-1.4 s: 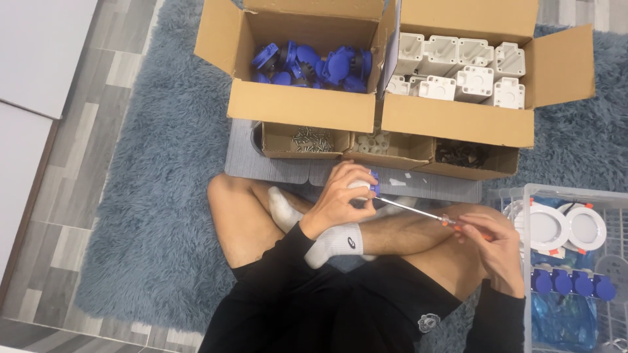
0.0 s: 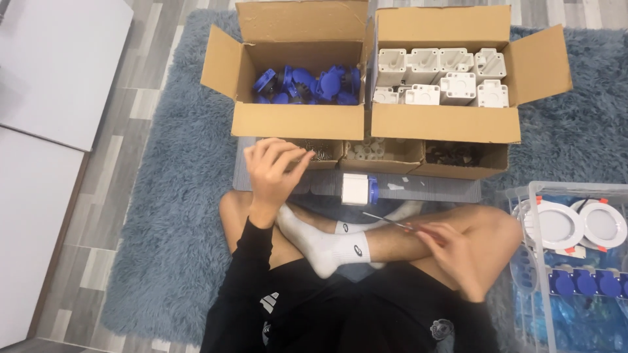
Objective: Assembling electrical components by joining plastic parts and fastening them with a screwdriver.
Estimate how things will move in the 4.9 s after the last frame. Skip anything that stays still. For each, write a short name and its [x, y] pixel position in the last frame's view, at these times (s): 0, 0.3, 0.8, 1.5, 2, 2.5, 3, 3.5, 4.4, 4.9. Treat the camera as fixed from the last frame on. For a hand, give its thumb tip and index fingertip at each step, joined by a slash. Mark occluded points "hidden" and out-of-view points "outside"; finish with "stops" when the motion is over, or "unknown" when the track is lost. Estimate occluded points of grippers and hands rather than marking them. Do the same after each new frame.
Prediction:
orange-handled screwdriver: [407, 227] [389, 222] [368, 234] [367, 242] [367, 242] [367, 242] [367, 242] [362, 227] [398, 245] [392, 240]
blue socket with black terminal core: [373, 189] [373, 191] [371, 199] [372, 227] [367, 231] [349, 220] [326, 210] [321, 204] [317, 206] [322, 214]
left hand: [309, 151]/[305, 152] [372, 208]/[376, 183] [366, 211]/[379, 189] [376, 246]/[385, 228] [377, 249]/[373, 235] [367, 238]/[355, 228] [334, 227]/[321, 205] [311, 203]/[321, 190] [334, 214]/[321, 193] [336, 220]/[330, 205]
right hand: [417, 233]/[418, 226] [389, 230]/[388, 221] [367, 247]/[369, 235] [390, 214]/[385, 202] [384, 221]/[377, 221] [422, 208]/[419, 205] [481, 171]/[479, 157] [351, 250]/[351, 230] [405, 264]/[402, 248] [409, 254]/[410, 238]

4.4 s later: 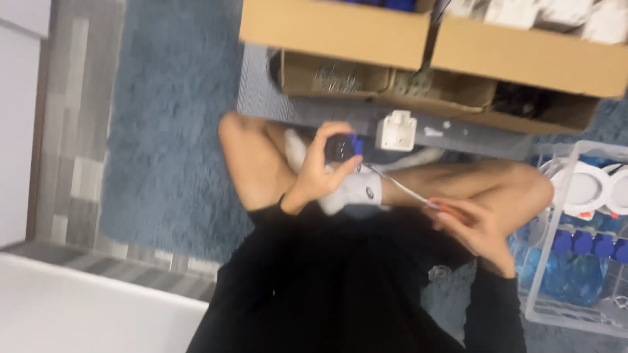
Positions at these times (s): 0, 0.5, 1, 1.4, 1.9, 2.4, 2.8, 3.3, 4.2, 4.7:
orange-handled screwdriver: [428, 202] [427, 198] [421, 200] [417, 207] [414, 205] [422, 201] [418, 201] [419, 208] [424, 209] [423, 216]
blue socket with black terminal core: [342, 147] [349, 159] [347, 162] [345, 165] [348, 156] [351, 155] [350, 155] [351, 155] [354, 155] [356, 161]
left hand: [361, 159]/[349, 131] [364, 167]/[361, 149] [363, 166]/[361, 153] [362, 168]/[361, 157] [361, 157]/[360, 146] [363, 166]/[365, 148] [359, 167]/[363, 149] [367, 164]/[364, 147] [368, 170]/[365, 149] [367, 173]/[369, 153]
right hand: [426, 219]/[426, 202] [436, 212]/[443, 195] [423, 211]/[426, 197] [422, 215]/[423, 202] [412, 215]/[422, 201] [424, 210]/[432, 197] [420, 210]/[428, 199] [411, 216]/[421, 204] [428, 219]/[433, 210] [422, 227]/[427, 214]

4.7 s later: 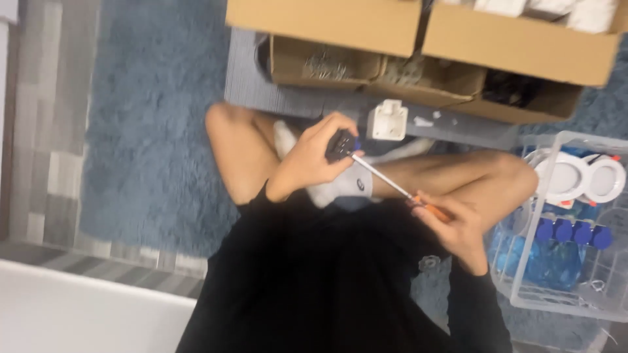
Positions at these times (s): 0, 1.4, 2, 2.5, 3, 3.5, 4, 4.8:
orange-handled screwdriver: [411, 198] [400, 196] [388, 173] [380, 156] [398, 140] stops
blue socket with black terminal core: [342, 145] [338, 149] [322, 145] [355, 172] [366, 188] [367, 191] [370, 179] [375, 175]
left hand: [354, 157]/[356, 136] [355, 157]/[352, 140] [341, 161]/[329, 133] [349, 154]/[374, 151] [354, 161]/[374, 183] [362, 167]/[378, 192] [372, 190]/[377, 163] [377, 192]/[382, 159]
right hand: [410, 210]/[415, 196] [399, 208]/[405, 194] [387, 181]/[388, 171] [357, 196]/[382, 157] [370, 209]/[370, 176] [386, 203]/[380, 179] [362, 208]/[387, 164] [375, 192]/[389, 156]

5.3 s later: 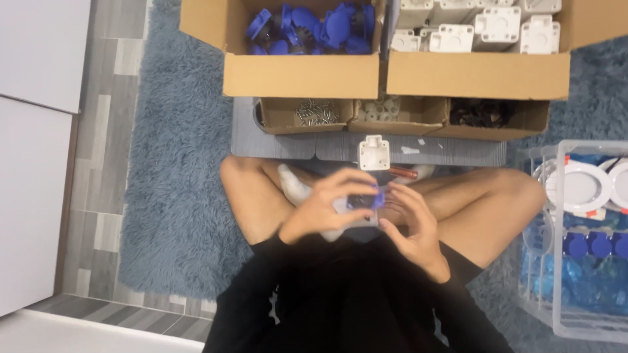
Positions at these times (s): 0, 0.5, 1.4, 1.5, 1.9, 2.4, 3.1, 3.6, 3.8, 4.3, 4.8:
white square plastic housing: [374, 154] [374, 154] [368, 158] [368, 157] [362, 159] stops
right hand: [378, 222]/[385, 194] outside/[403, 352] [403, 165]/[399, 164] [399, 165]/[395, 163] [362, 148]/[360, 147] [364, 156]/[364, 155] stops

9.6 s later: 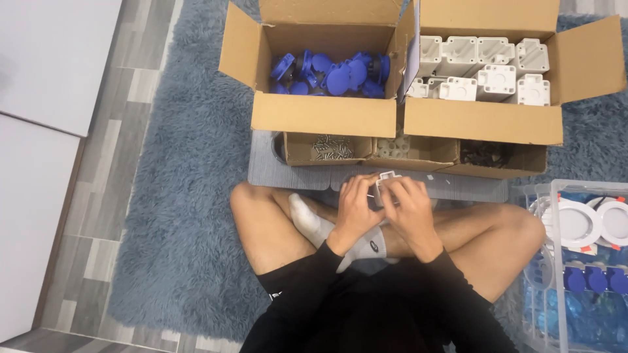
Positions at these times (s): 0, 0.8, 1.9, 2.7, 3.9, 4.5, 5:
white square plastic housing: [384, 189] [382, 189] [376, 200] [379, 224] [381, 225] [380, 232] [380, 225]
left hand: [394, 200]/[380, 180] [392, 200]/[379, 182] [390, 215]/[374, 180] [374, 249]/[378, 208] [384, 250]/[383, 219] [379, 245]/[380, 215] [376, 240]/[371, 200]
right hand: [383, 187]/[381, 188] [382, 187]/[380, 188] [405, 189]/[401, 186] [388, 233]/[385, 206] [386, 239]/[390, 205] [386, 252]/[388, 207] [383, 248]/[384, 219]

